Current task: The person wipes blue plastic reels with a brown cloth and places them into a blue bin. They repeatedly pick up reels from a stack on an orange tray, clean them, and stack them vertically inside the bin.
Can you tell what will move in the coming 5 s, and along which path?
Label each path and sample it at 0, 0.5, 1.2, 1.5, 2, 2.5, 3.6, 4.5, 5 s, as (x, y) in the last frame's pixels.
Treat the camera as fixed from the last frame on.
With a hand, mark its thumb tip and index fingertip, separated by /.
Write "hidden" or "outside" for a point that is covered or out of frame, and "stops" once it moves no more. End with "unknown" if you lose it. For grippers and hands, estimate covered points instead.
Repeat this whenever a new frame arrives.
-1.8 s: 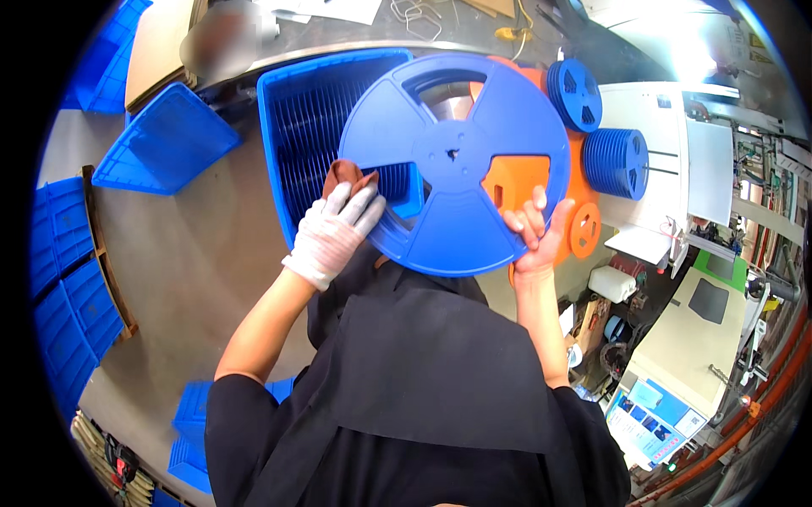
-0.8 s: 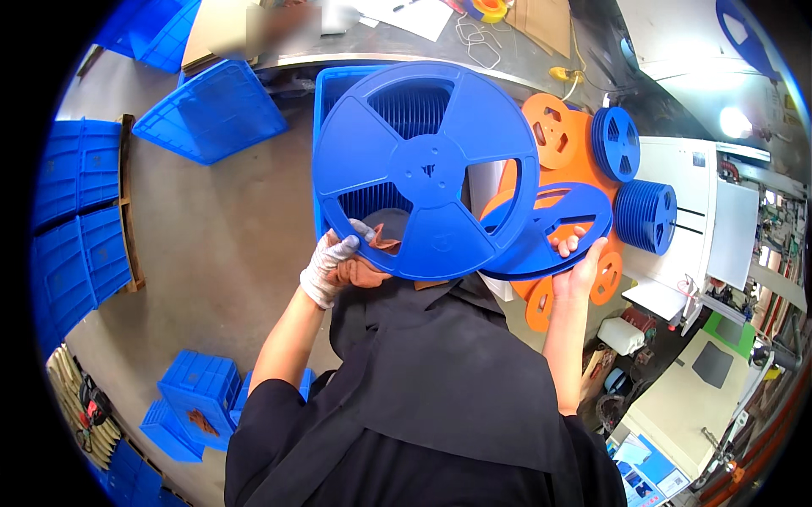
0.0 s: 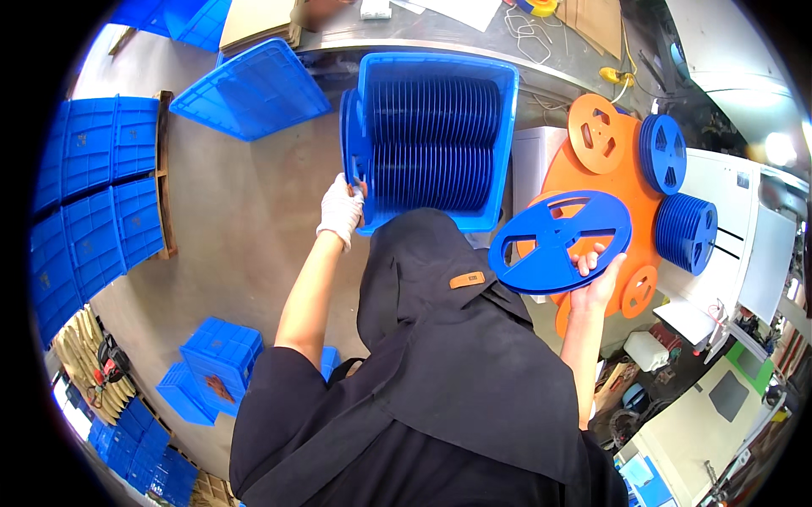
brown cloth: (362, 193) (357, 169) (366, 209) (386, 152) (457, 139) (401, 198) (377, 234) (388, 196) (392, 194)
blue plastic reel: (354, 142) (357, 123) hidden hidden hidden hidden hidden hidden hidden
blue plastic reel: (560, 238) (565, 248) (574, 227) (557, 204) (512, 225) (523, 192) (380, 143) (368, 127) (374, 122)
left hand: (355, 186)/(354, 186) (354, 161)/(347, 162) (368, 190)/(356, 178) (380, 144)/(372, 123) (451, 175)/(472, 154) (425, 228)/(446, 210) (371, 200)/(374, 203) (369, 177)/(365, 177) (375, 174)/(374, 172)
right hand: (626, 257)/(598, 247) (625, 268)/(599, 258) (643, 280)/(616, 267) (651, 270)/(625, 272) (623, 271)/(594, 284) (647, 236)/(618, 239) (610, 234)/(595, 223) (566, 208)/(553, 205) (572, 208)/(560, 207)

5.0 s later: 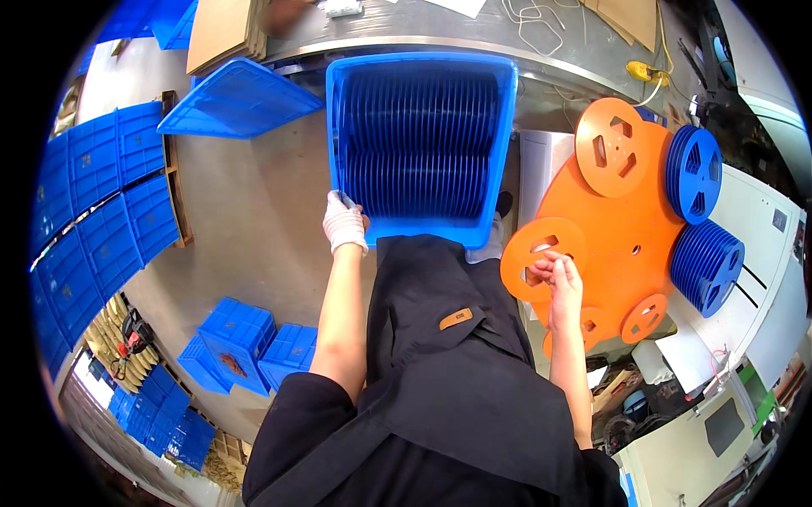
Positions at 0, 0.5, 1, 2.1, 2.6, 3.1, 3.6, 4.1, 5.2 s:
brown cloth: (364, 222) (352, 206) (353, 227) (360, 209) (418, 286) (424, 288) (433, 280) (376, 270) (377, 199)
blue plastic reel: (343, 142) (337, 140) (328, 158) (348, 153) hidden hidden hidden hidden hidden
blue plastic reel: (698, 175) (698, 175) (698, 175) (698, 175) (698, 175) (694, 175) (642, 199) (551, 203) (489, 231)
left hand: (346, 201)/(346, 199) (338, 185)/(338, 182) (341, 225)/(338, 217) (354, 199)/(336, 187) (421, 289)/(414, 265) (428, 293)/(425, 274) (435, 282)/(430, 263) (377, 267)/(377, 250) (390, 229)/(406, 208)
right hand: (558, 260)/(546, 254) (556, 264)/(545, 259) (465, 181)/(461, 176) (386, 135)/(361, 124) (557, 194)/(564, 166) (661, 157)/(686, 159) (607, 248)/(616, 238) (520, 297)/(521, 289) (567, 275)/(557, 273)

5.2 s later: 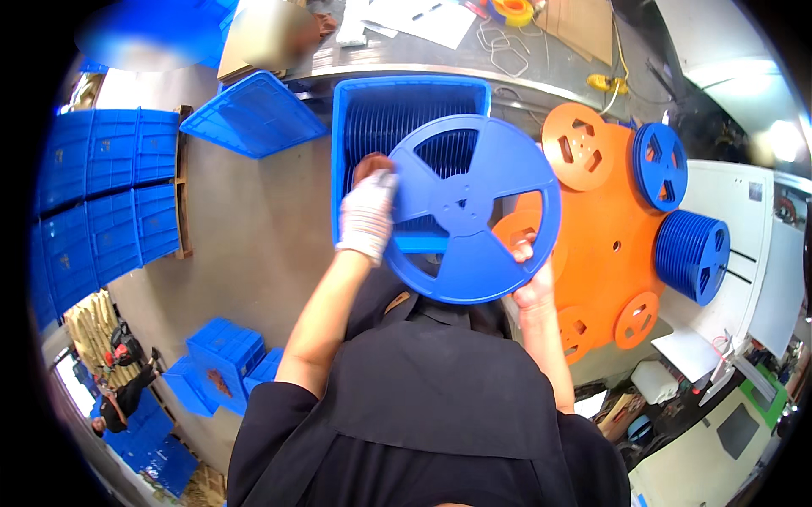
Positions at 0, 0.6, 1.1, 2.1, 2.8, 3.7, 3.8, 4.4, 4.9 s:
brown cloth: (370, 169) (377, 190) hidden hidden (314, 265) (326, 248) stops
blue plastic reel: (466, 205) (409, 169) (261, 172) (336, 140) hidden hidden hidden hidden hidden
left hand: (380, 196)/(393, 176) (381, 202)/(397, 151) (251, 193)/(282, 188) (346, 164)/(343, 156) (323, 263)/(319, 255) (332, 257)/(334, 250) (332, 256)/(334, 250) (338, 260)/(340, 253) (339, 260)/(340, 253)
right hand: (539, 236)/(530, 233) (493, 173)/(458, 179) (388, 154)/(398, 142) (363, 148)/(362, 141) (356, 138)/(363, 118) (476, 159)/(480, 143) (480, 156)/(483, 141) (480, 137)/(476, 132) (468, 137)/(466, 131)

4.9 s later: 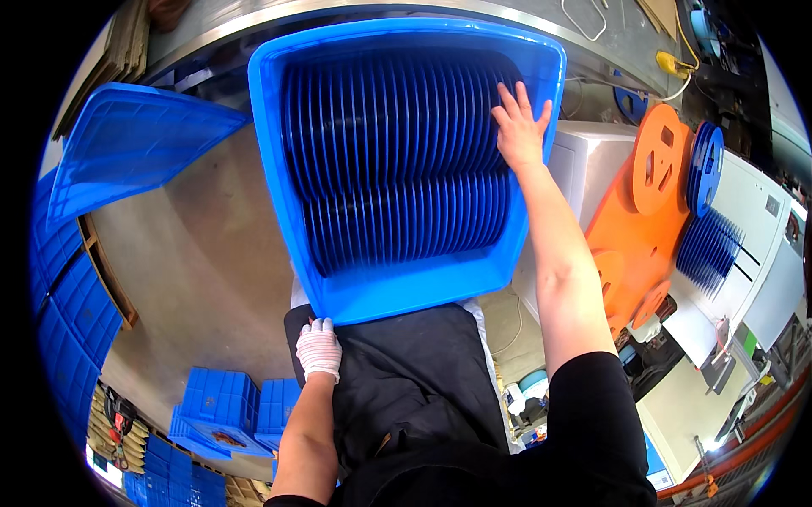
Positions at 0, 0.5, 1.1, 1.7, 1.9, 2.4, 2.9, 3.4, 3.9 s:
right hand: (503, 123)/(499, 113) (489, 121)/(484, 118) (467, 121)/(466, 118) (443, 122)/(442, 115) (437, 124)/(432, 118) (415, 127)/(415, 124) (396, 132)/(394, 130) (374, 137)/(377, 133) (366, 137)/(359, 131)

